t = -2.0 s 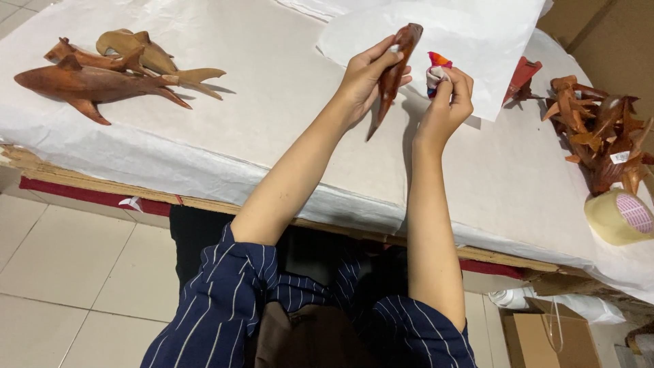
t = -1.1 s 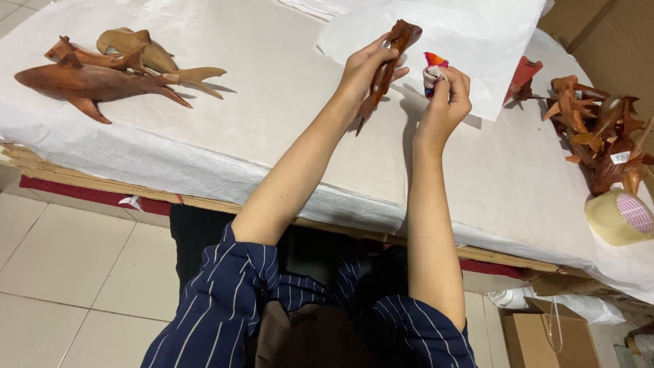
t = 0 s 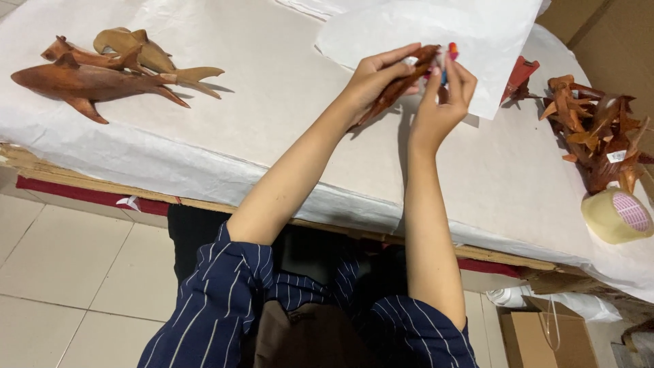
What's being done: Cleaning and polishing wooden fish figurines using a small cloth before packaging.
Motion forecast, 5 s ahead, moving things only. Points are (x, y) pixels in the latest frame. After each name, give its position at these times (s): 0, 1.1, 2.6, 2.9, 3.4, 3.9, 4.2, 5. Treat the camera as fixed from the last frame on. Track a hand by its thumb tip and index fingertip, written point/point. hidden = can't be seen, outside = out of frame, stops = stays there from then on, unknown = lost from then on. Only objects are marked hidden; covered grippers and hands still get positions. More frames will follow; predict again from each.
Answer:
glossy reddish-brown wooden whale figurine: (399, 86) (414, 77) (430, 67) (437, 74) (423, 60) (414, 84) (408, 78) (407, 71)
small multicolored cloth: (446, 63) (439, 77) (472, 83) (476, 82) (448, 82) (452, 96) (447, 85) (470, 82)
left hand: (414, 69)/(422, 46) (416, 65)/(421, 39) (430, 87)/(440, 43) (429, 92)/(447, 55) (420, 74)/(435, 39) (411, 98)/(441, 87) (404, 90)/(434, 75) (399, 75)/(432, 66)
right hand: (438, 70)/(448, 51) (425, 68)/(438, 47) (490, 88)/(490, 69) (471, 80)/(467, 65) (447, 72)/(434, 80) (482, 87)/(457, 67) (458, 74)/(442, 67) (484, 76)/(479, 58)

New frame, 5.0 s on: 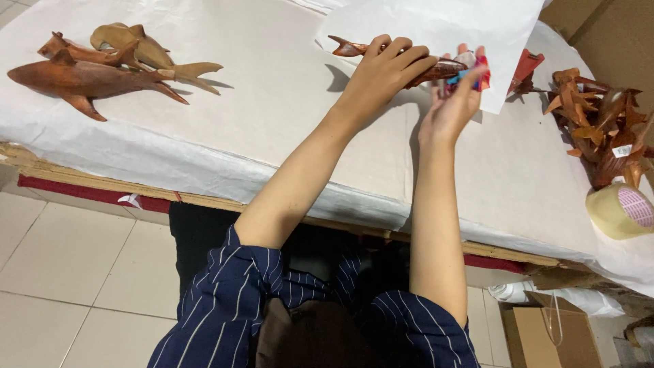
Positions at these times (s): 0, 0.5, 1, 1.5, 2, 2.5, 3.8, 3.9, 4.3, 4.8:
glossy reddish-brown wooden whale figurine: (407, 63) (448, 52) (408, 54) (397, 54) (401, 58) (401, 58) (398, 52) (390, 47) (382, 50) (395, 57)
small multicolored cloth: (470, 75) (482, 100) (466, 77) (459, 77) (464, 57) (420, 55) (422, 67) (393, 69) (373, 73) (422, 72)
left hand: (398, 68)/(432, 58) (437, 81)/(432, 56) (409, 33)/(415, 26) (418, 61)/(419, 35) (422, 70)/(424, 40) (418, 69)/(421, 40) (397, 40)/(390, 33) (386, 38)/(382, 36) (374, 36)/(373, 58) (393, 39)/(394, 45)
right hand: (483, 68)/(479, 50) (478, 78)/(468, 78) (457, 62)/(446, 57) (463, 64)/(432, 83) (465, 67)/(480, 46) (418, 60)/(422, 30) (412, 62)/(412, 59) (387, 72)/(385, 66) (367, 75)/(360, 70) (421, 64)/(421, 56)

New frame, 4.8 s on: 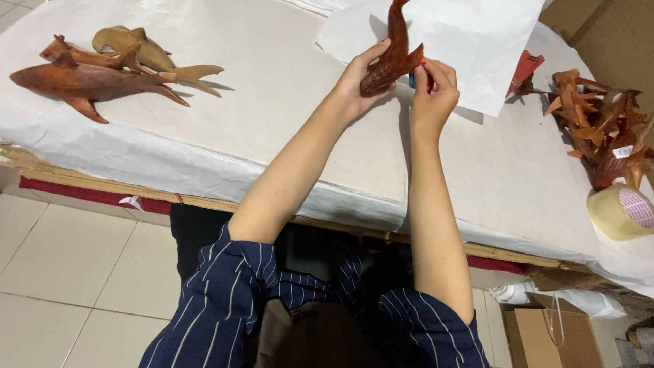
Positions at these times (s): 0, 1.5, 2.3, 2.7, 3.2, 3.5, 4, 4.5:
glossy reddish-brown wooden whale figurine: (394, 59) (408, 69) (412, 70) (414, 69) (412, 68) (414, 74) (416, 75) (411, 76)
small multicolored cloth: (421, 74) (433, 63) (439, 75) (441, 67) (439, 67) (444, 74) (456, 81) (438, 64)
left hand: (392, 41)/(394, 47) (403, 56)/(410, 71) (408, 61)/(418, 70) (410, 58)/(420, 58) (406, 57)/(417, 55) (410, 64)/(421, 58) (413, 63)/(425, 59) (409, 65)/(418, 70)
right hand: (420, 66)/(420, 58) (449, 55)/(430, 51) (445, 55)/(429, 80) (460, 60)/(434, 65) (443, 55)/(427, 63) (438, 59)/(429, 74) (463, 61)/(448, 78) (447, 58)/(427, 59)

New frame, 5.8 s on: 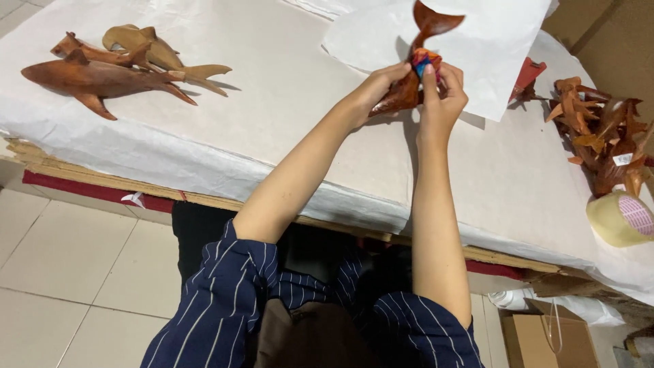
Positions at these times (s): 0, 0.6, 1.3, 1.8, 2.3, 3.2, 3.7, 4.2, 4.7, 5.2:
glossy reddish-brown wooden whale figurine: (411, 80) (414, 75) (427, 88) (433, 92) (439, 79) (379, 51) (365, 60) (362, 61) (358, 56) (352, 51)
small multicolored cloth: (426, 63) (414, 89) (450, 66) (483, 64) (514, 74) (454, 69) (431, 66) (423, 68) (424, 62) (377, 83)
left hand: (411, 65)/(421, 73) (416, 70)/(415, 53) (427, 81)/(433, 69) (433, 89)/(437, 84) (425, 106)/(446, 66) (378, 68)/(384, 47) (367, 64)/(374, 57) (363, 70)/(375, 58) (362, 71)/(370, 69) (366, 54)/(364, 64)
right hand: (431, 65)/(429, 63) (431, 78)/(437, 95) (446, 65)/(460, 61) (484, 67)/(498, 65) (511, 80)/(505, 77) (450, 64)/(437, 71) (446, 64)/(421, 56) (409, 67)/(403, 96) (439, 63)/(413, 58) (378, 76)/(377, 78)

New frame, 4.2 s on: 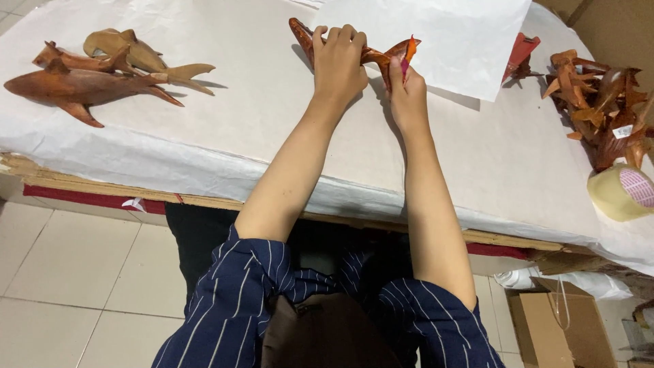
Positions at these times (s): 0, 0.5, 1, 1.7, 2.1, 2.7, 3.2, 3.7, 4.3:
glossy reddish-brown wooden whale figurine: (347, 53) (341, 48) (334, 43) (347, 33) (351, 26) (377, 38) (385, 47) (390, 47) (393, 50)
small multicolored cloth: (409, 56) (409, 51) (362, 75) (373, 66) (380, 60) (410, 55) (397, 72) (401, 74) (399, 80)
left hand: (349, 62)/(360, 48) (348, 63)/(355, 61) (349, 46)/(347, 56) (343, 53)/outside (341, 5)/(339, 4) (371, 13)/(381, 22) (386, 28)/(384, 48) (391, 31)/(400, 37) (397, 42)/(400, 38)
right hand: (394, 57)/(391, 87) (424, 51)/(397, 47) (362, 68)/(362, 70) (380, 60)/(378, 76) (391, 52)/(386, 73) (414, 51)/(411, 49) (403, 46)/(402, 78) (413, 44)/(394, 47) (407, 53)/(397, 58)

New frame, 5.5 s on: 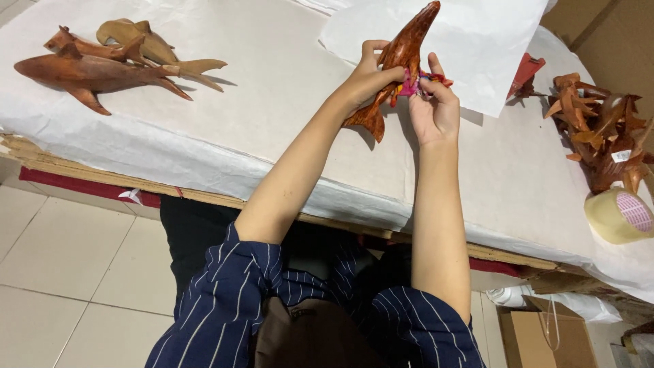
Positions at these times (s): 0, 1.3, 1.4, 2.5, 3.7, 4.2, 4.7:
glossy reddish-brown wooden whale figurine: (399, 61) (398, 58) (392, 58) (391, 50) (386, 48) (399, 86) (399, 85)
small multicolored cloth: (419, 84) (429, 69) (418, 69) (419, 82) (411, 80) (429, 69) (435, 66)
left hand: (405, 74)/(389, 50) (406, 57)/(394, 45) (403, 56)/(391, 46) (397, 39)/(385, 32) (389, 35)/(377, 32) (413, 76)/(413, 65) (412, 69)/(415, 82)
right hand: (422, 82)/(430, 55) (420, 64)/(439, 45) (393, 75)/(423, 40) (418, 69)/(422, 69) (416, 65)/(402, 73) (435, 62)/(449, 45) (438, 60)/(445, 43)

